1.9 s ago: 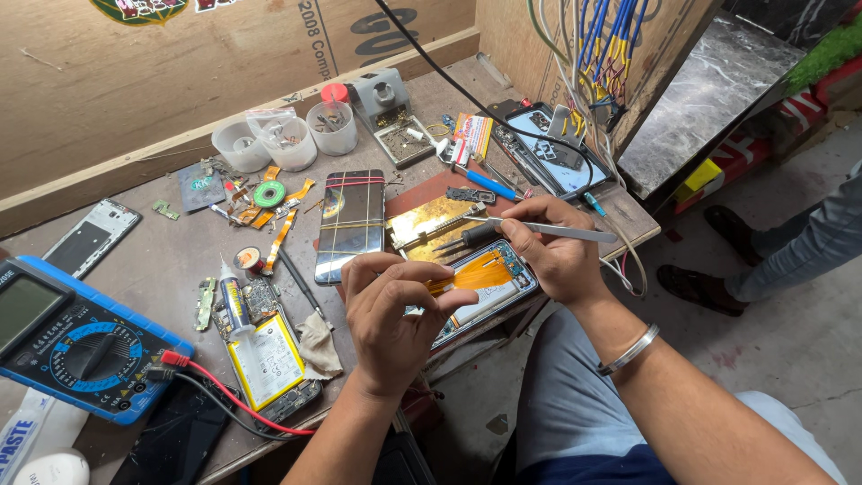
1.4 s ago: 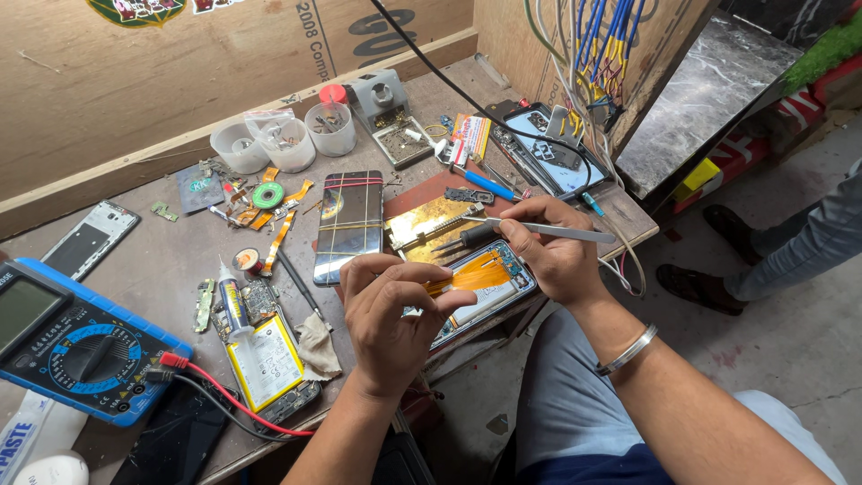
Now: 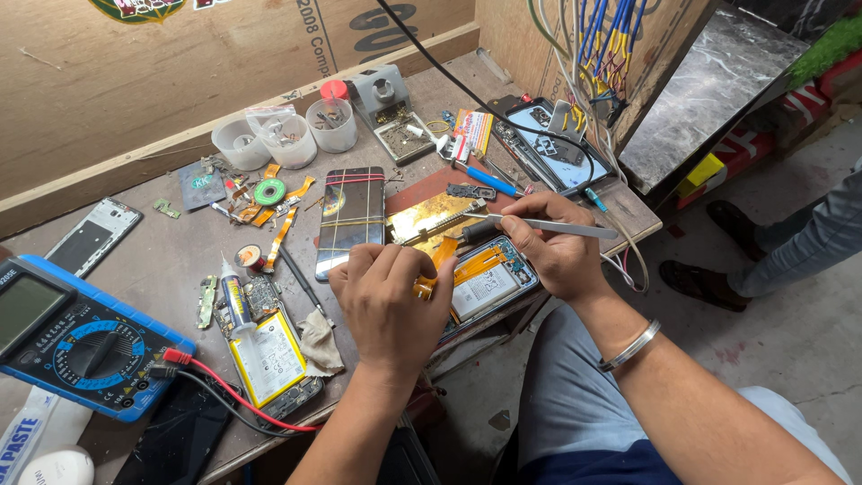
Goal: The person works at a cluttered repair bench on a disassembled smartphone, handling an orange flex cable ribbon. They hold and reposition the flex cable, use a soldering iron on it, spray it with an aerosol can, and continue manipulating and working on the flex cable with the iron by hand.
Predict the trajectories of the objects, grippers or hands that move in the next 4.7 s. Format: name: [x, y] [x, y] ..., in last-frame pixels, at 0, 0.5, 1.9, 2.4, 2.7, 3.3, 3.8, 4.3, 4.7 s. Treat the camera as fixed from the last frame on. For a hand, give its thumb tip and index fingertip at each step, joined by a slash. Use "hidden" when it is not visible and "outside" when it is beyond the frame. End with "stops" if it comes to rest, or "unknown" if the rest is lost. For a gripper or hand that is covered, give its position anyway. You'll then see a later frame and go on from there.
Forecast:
orange flex cable: [434, 267] [434, 256] [468, 236] [480, 230] [482, 231] [487, 235] [489, 242] [495, 240] [494, 237]
metal tweezers: [543, 224] [543, 217] [557, 210] [559, 211] [563, 214] stops
left hand: [453, 262]/[427, 275] [454, 252]/[424, 267] [485, 235]/[459, 250] [494, 236]/[466, 249] [491, 237]/[461, 249] [494, 244]/[460, 250] [505, 251]/[476, 237] [497, 248]/[484, 243] [495, 247]/[482, 244]
right hand: [506, 222]/[508, 216] [506, 214]/[507, 208] [529, 208]/[523, 196] [530, 208]/[524, 194] [529, 226]/[524, 204] [524, 235]/[527, 210] [528, 238]/[531, 213] [525, 242]/[531, 216] [528, 234]/[529, 211]

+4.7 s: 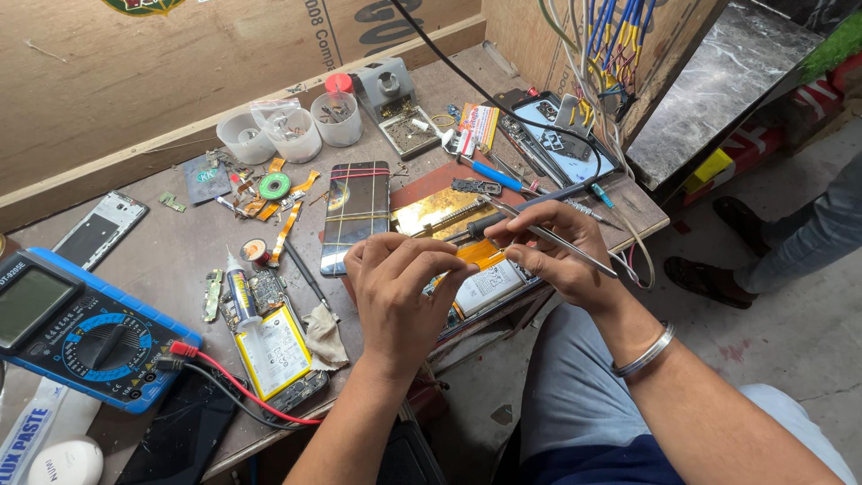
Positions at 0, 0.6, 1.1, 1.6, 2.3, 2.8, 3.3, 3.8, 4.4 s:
metal tweezers: [550, 236] [551, 238] [549, 235] [551, 231] [563, 216] [570, 220] [567, 230] stops
left hand: [472, 270]/[456, 267] [473, 269]/[462, 261] [470, 269]/[461, 264] [464, 264]/[454, 272] [477, 277]/[453, 285] [477, 288]/[461, 294] [469, 277]/[461, 275] [462, 275]/[457, 276] [465, 278]/[457, 282]
right hand: [512, 253]/[513, 227] [511, 254]/[515, 232] [513, 244]/[510, 227] [519, 228]/[511, 221] [547, 216]/[525, 192] [539, 219]/[522, 200] [530, 226]/[518, 204] stops

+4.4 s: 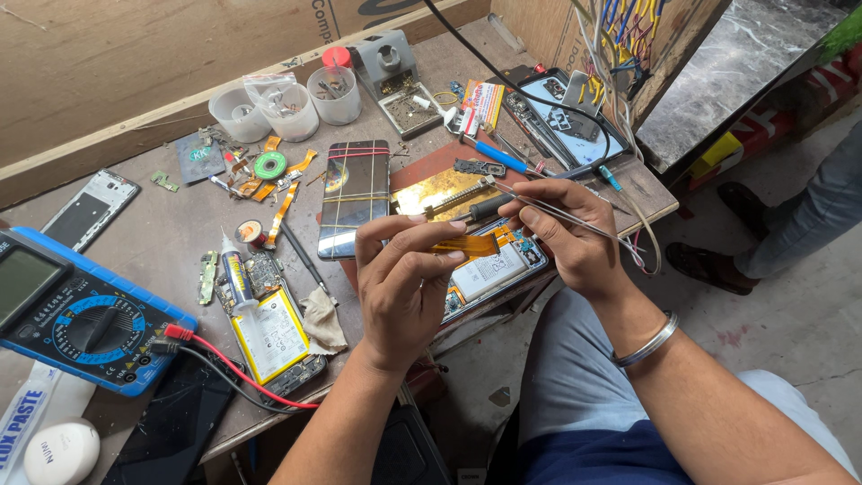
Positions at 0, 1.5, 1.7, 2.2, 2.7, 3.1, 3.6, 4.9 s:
orange flex cable: [463, 245] [425, 218] [424, 217] [417, 221] [411, 226] [410, 227] [436, 239] [411, 230]
metal tweezers: [562, 214] [537, 251] [537, 252] [533, 256] [606, 280] [704, 238] [685, 232] [635, 280]
opened smartphone with white battery: [482, 272] [474, 273] [473, 273] [472, 276] [525, 270] [627, 191] [612, 206] [561, 279]
left hand: [463, 255]/[456, 259] [429, 231]/[421, 234] [428, 231]/[420, 234] [423, 234]/[416, 236] [417, 236]/[407, 242] [414, 239]/[404, 244] [438, 254]/[434, 256] [421, 242]/[407, 240]
right hand: [529, 210]/[517, 188] [504, 296]/[512, 238] [505, 295]/[513, 240] [508, 298]/[508, 242] [552, 307]/[582, 258] [643, 240]/[678, 205] [632, 233]/[656, 211] [577, 311]/[612, 263]

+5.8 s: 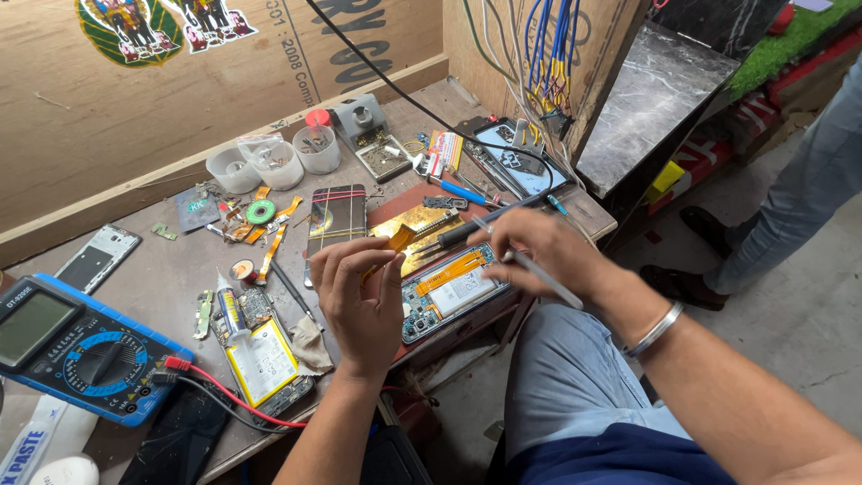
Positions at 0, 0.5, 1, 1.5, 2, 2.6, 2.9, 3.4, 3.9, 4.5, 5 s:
orange flex cable: [391, 248] [385, 247] [394, 240] [400, 240] [401, 243] [395, 242] [388, 241] [383, 238] [385, 241] [416, 249] [424, 261]
metal tweezers: [529, 264] [533, 229] [515, 164] [394, 76] [351, 80] [435, 182] [474, 179] [412, 207] [404, 220] stops
soldering iron: [482, 222] [485, 220] [462, 131] [376, 102] [353, 78] [394, 118] stops
left hand: [401, 253]/[390, 256] [397, 252]/[383, 254] [402, 248]/[392, 250] [411, 249]/[399, 249] [414, 251]/[400, 250] [406, 251]/[396, 251] [399, 247]/[387, 249] [397, 245]/[384, 247] [399, 247]/[386, 249] [424, 258]/[409, 253] [441, 272]/[421, 258]
right hand: [487, 278]/[502, 252] [513, 217]/[521, 217] [498, 141]/[497, 143] [401, 89]/[401, 92] [350, 102]/[355, 104] [405, 153]/[407, 151] [461, 201]/[441, 191] [423, 219]/[441, 217] [437, 243]/[443, 223] [483, 297]/[457, 233] [448, 265]/[432, 237]

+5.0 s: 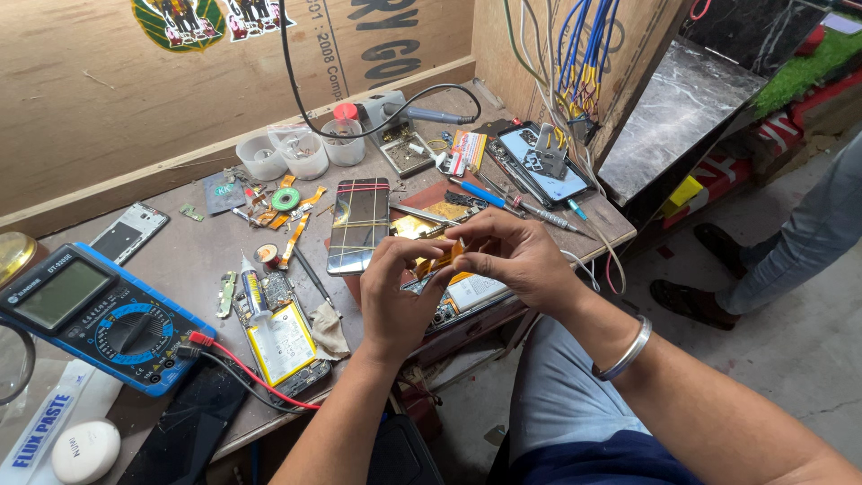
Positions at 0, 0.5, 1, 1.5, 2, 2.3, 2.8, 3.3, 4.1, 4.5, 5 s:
orange flex cable: [440, 257] [437, 255] [463, 244] [462, 273] [457, 275] [456, 273] [466, 269] [467, 271] [468, 271] [464, 263] [438, 235]
left hand: [457, 269]/[438, 254] [443, 262]/[404, 224] [421, 251]/[390, 229] [425, 256]/[419, 246] [417, 298]/[430, 287] [420, 297]/[428, 291] [421, 299]/[429, 294] [421, 298]/[427, 293] [423, 295]/[431, 290] [474, 331]/[449, 266] [409, 257]/[411, 253]
right hand: [464, 263]/[449, 235] [450, 289]/[454, 261] [496, 254]/[488, 235] [504, 273]/[487, 263] [497, 274]/[481, 269] [495, 275]/[478, 268] [519, 253]/[497, 245] [519, 257]/[498, 249] [506, 262]/[499, 251] [495, 257]/[487, 244] [495, 273]/[489, 229]

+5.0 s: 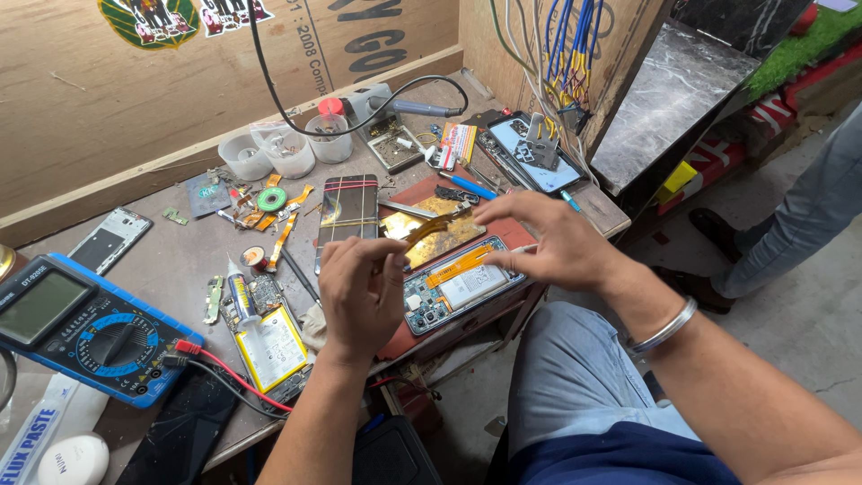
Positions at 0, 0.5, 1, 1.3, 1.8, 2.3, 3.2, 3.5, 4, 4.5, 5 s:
orange flex cable: [428, 228] [415, 224] [411, 221] [408, 220] [412, 221] [419, 230] [438, 251] [441, 253] [452, 257] [457, 244] [433, 299]
opened smartphone with white battery: [462, 284] [460, 288] [493, 261] [530, 186] [523, 148] [525, 144] [533, 157] stops
left hand: [399, 251]/[402, 247] [393, 250]/[395, 245] [390, 246]/[387, 244] [389, 244]/[387, 242] [393, 246]/[392, 243] [402, 250]/[404, 242] [427, 268]/[428, 246] [425, 263]/[421, 268] [422, 263]/[419, 266] [446, 270]/[432, 269] [437, 272]/[440, 259]
right hand: [488, 264]/[481, 220] [497, 309]/[459, 256] [521, 294]/[513, 237] [530, 223]/[562, 180] [511, 177]/[550, 153] [511, 171]/[544, 157] [472, 244]/[464, 234] [475, 249]/[466, 240] [488, 259]/[484, 247] [487, 258]/[497, 257] [443, 309]/[446, 308]

